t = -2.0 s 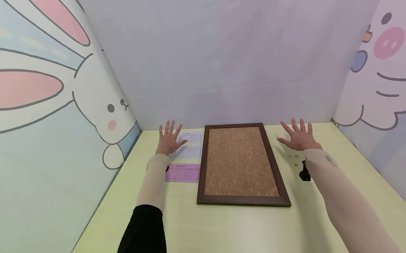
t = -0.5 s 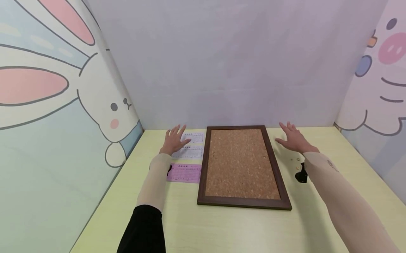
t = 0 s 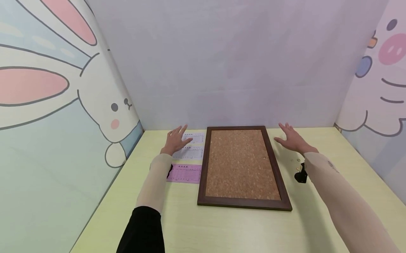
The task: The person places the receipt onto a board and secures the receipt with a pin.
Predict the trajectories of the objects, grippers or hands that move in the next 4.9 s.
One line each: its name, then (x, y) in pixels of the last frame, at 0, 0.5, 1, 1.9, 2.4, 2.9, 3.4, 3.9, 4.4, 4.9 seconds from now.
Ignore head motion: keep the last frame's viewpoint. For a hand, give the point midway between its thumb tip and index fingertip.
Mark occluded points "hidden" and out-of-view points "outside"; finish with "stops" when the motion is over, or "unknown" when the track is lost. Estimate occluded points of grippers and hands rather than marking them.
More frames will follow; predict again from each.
left hand: (188, 132) (192, 132) (196, 131) (203, 136) (205, 138) (203, 139) (200, 142) (195, 142) (189, 141) (183, 138)
right hand: (280, 132) (276, 131) (273, 130) (269, 133) (269, 134) (271, 135) (274, 138) (275, 139) (275, 141) unknown

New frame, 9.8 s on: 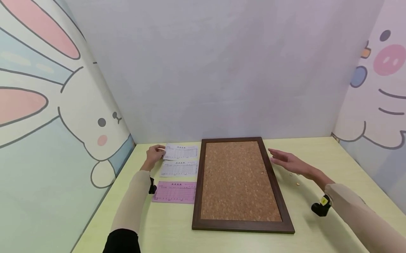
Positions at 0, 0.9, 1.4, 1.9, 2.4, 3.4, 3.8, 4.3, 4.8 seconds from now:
white paper receipt: (180, 152) (179, 150) (178, 148) (178, 146) (180, 145) (188, 144) (190, 145) (192, 145) (193, 147)
left hand: (163, 151) (161, 150) (159, 150) (159, 149) (161, 147) (168, 145) (170, 145) (172, 146) (174, 147)

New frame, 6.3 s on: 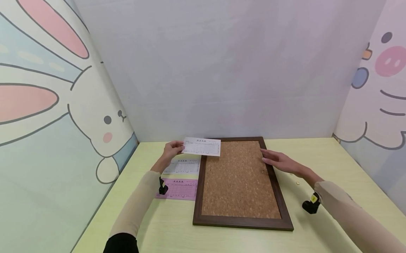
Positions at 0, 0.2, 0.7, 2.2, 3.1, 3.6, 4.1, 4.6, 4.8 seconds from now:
white paper receipt: (202, 146) (203, 147) (208, 147) (212, 148) (215, 149) (217, 148) (220, 149) stops
left hand: (183, 146) (184, 146) (188, 145) (193, 146) (196, 147) (197, 147) (200, 147) stops

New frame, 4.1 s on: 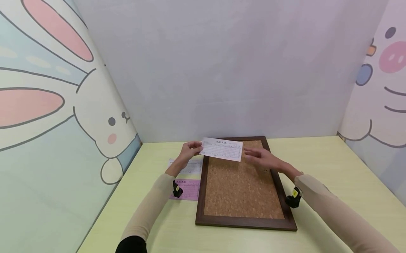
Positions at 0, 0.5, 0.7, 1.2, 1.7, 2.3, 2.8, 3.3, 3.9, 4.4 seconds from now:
white paper receipt: (222, 149) (224, 149) (225, 149) (227, 150) (228, 150) (229, 150) (230, 151) (231, 152) stops
left hand: (202, 147) (204, 147) (205, 148) (207, 148) (209, 148) (210, 149) (211, 150) (212, 150) (214, 151) (216, 151)

